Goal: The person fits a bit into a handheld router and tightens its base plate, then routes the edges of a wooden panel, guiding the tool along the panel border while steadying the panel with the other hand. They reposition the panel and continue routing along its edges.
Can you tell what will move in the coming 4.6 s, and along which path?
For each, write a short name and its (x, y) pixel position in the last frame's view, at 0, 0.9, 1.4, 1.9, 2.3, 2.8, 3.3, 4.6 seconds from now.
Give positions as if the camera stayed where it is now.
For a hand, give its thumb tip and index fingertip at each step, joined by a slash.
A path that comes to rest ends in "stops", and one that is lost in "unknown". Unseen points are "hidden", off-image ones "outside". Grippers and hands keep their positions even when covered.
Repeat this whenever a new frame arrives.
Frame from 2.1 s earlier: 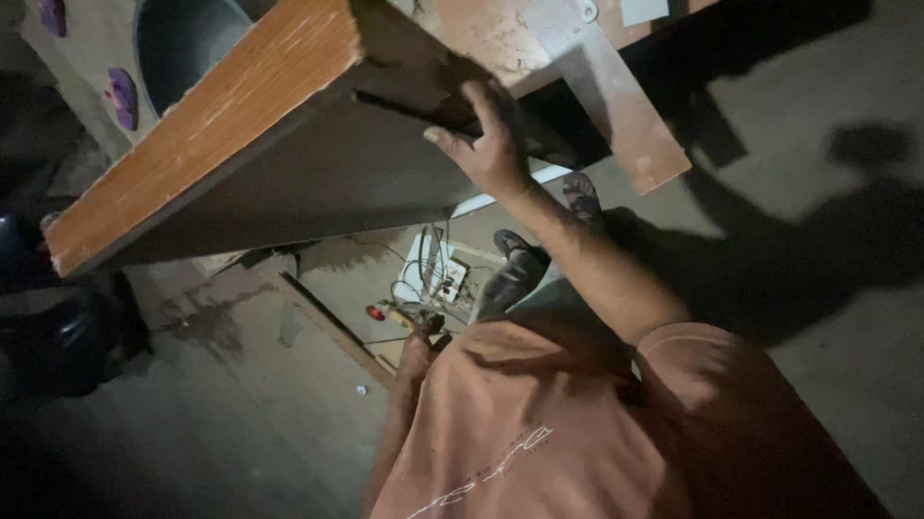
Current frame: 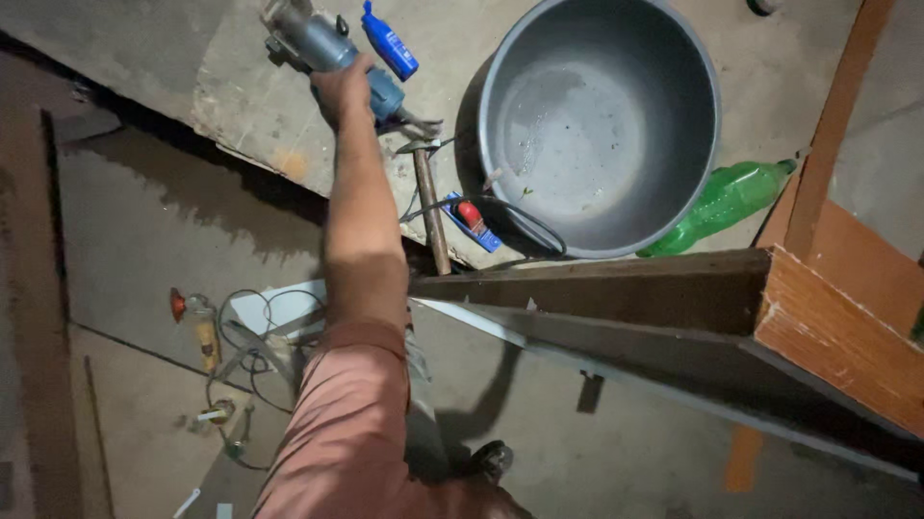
blue handheld trim router: (332, 55) outside outside outside (658, 518) (729, 477) (845, 477) (831, 434)
left hand: (372, 44)/(326, 56) outside/(555, 507) outside outside/(683, 517) outside/(668, 509) (688, 502)/(732, 453) (810, 471)/(893, 474) (809, 432)/(858, 429)

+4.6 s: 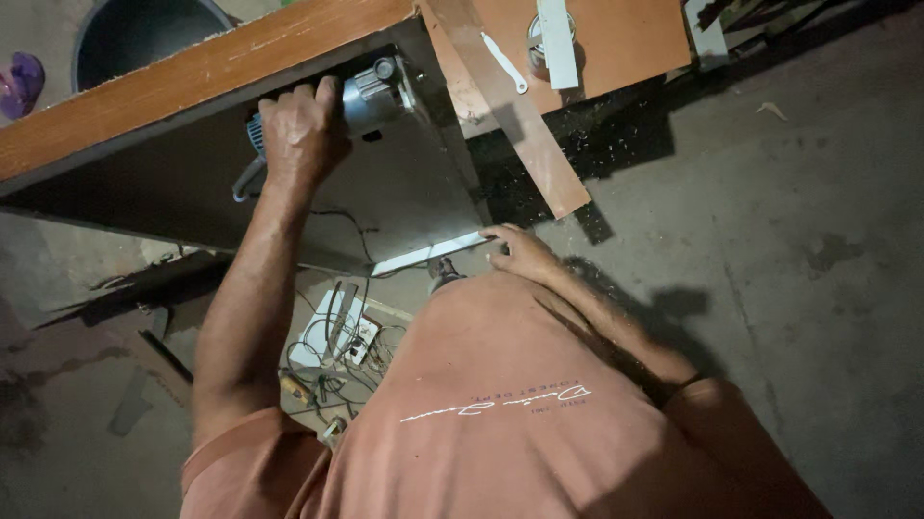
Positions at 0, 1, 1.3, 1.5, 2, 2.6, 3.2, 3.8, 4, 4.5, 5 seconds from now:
blue handheld trim router: (344, 105) (367, 128) (359, 120) (364, 127) (362, 118) (374, 129) (384, 127) (388, 132) (390, 136) (391, 138) (374, 116)
left hand: (332, 121)/(329, 84) (363, 143)/(361, 114) (359, 142)/(354, 108) (357, 144)/(354, 111) (359, 132)/(354, 109) (367, 138)/(363, 123) (375, 138)/(377, 125) (379, 141)/(382, 129) (380, 147)/(383, 132) (384, 148)/(386, 135) (369, 133)/(366, 113)

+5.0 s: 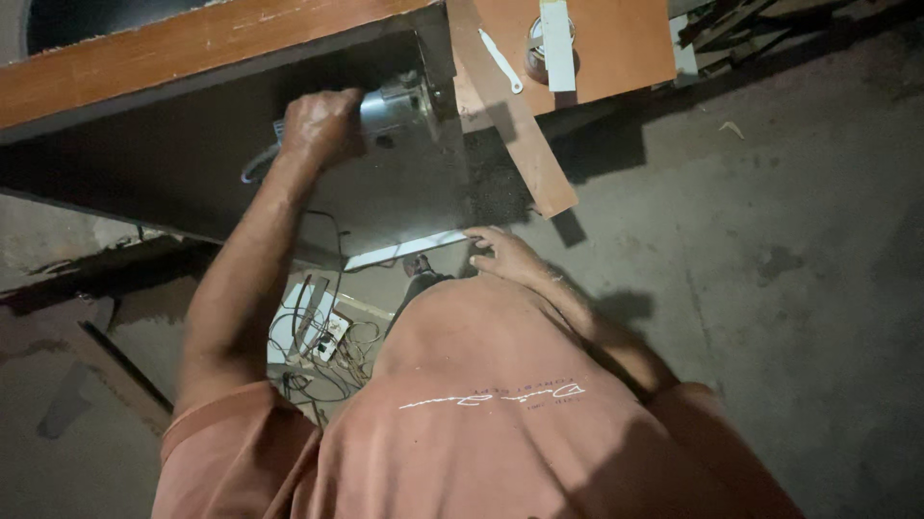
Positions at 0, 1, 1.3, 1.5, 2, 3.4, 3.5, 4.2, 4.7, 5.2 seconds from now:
blue handheld trim router: (361, 114) (380, 142) (378, 139) (368, 127) (353, 115) (353, 170) (349, 168) (336, 110) (328, 94) (329, 96)
left hand: (354, 132)/(353, 111) (371, 158)/(372, 139) (368, 157)/(370, 135) (360, 145)/(360, 124) (345, 132)/(343, 107) (348, 202)/(347, 148) (344, 197)/(343, 144) (328, 148)/(324, 80) (316, 121)/(314, 64) (322, 124)/(314, 84)
right hand: (472, 262)/(466, 233) (476, 265)/(470, 235) (474, 261)/(467, 232) (471, 260)/(464, 231) (466, 260)/(459, 229) (473, 151)/(480, 116) (447, 98)/(466, 39) (455, 67)/(463, 35) (485, 194)/(487, 172) (483, 219)/(483, 194)

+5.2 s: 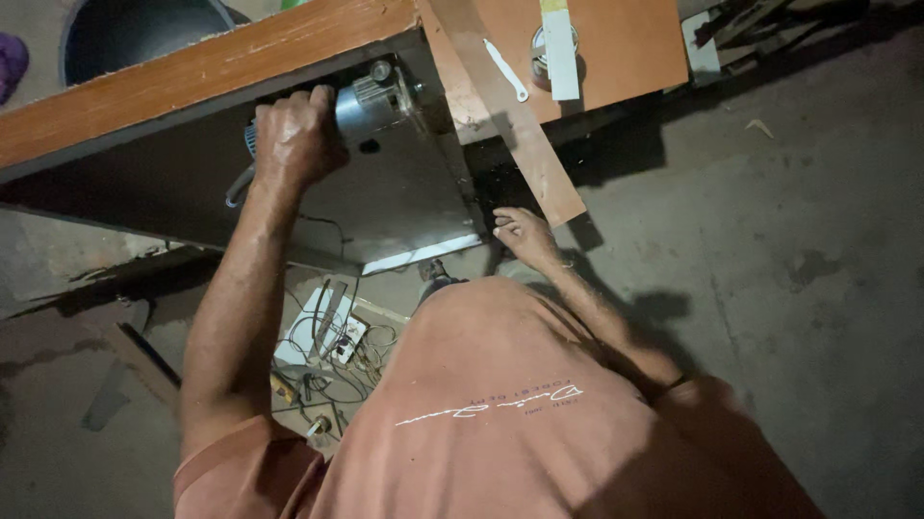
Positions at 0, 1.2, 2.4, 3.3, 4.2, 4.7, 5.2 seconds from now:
blue handheld trim router: (339, 114) (383, 160) (382, 165) (394, 182) (405, 193) (409, 195) (396, 178)
left hand: (333, 140)/(326, 103) (377, 175)/(378, 154) (373, 177)/(378, 157) (386, 198)/(393, 172) (397, 202)/(402, 181) (404, 206)/(407, 180) (390, 196)/(393, 162)
right hand: (490, 227)/(490, 204) (472, 258)/(470, 235) (477, 257)/(475, 233) (481, 263)/(480, 240) (490, 279)/(493, 256) (486, 286)/(495, 268) (475, 268)/(481, 243)

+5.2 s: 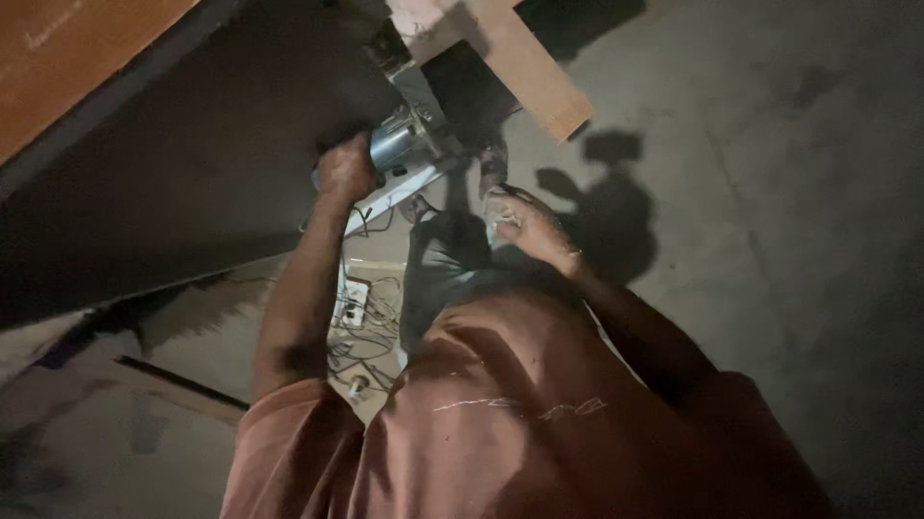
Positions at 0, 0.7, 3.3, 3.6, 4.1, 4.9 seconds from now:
blue handheld trim router: (381, 148) (319, 115) (376, 202) (384, 180) (391, 167) (400, 162)
left hand: (381, 171)/(373, 131) (317, 166)/(291, 125) (364, 227)/(355, 180) (366, 199)/(366, 162) (378, 175)/(382, 143) (388, 168)/(394, 132)
right hand: (494, 225)/(493, 197) (480, 217)/(477, 187) (460, 184)/(467, 176) (456, 248)/(458, 228) (474, 240)/(478, 221) (474, 242)/(476, 220)

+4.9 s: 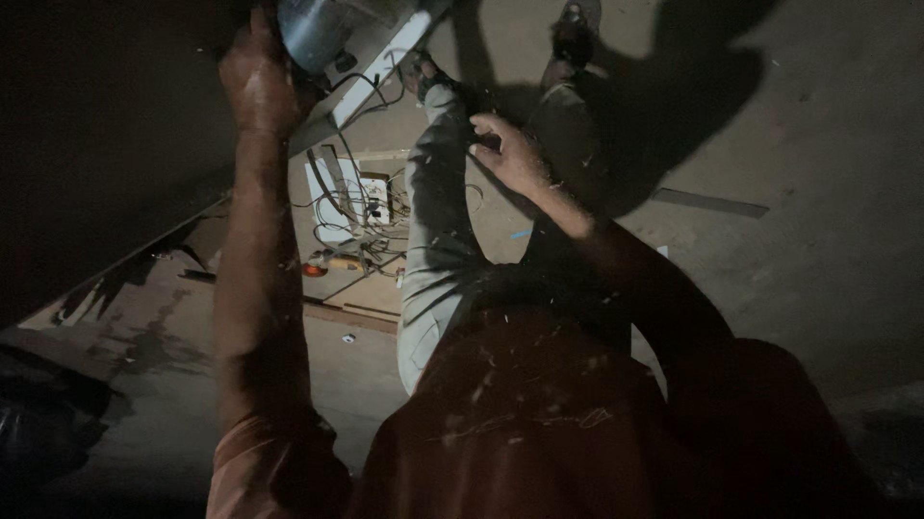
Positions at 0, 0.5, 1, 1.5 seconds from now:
blue handheld trim router: (313, 32) (313, 24) (314, 15) (318, 3)
left hand: (303, 45)/outside (322, 65)/outside (322, 56)/outside (317, 28)/outside

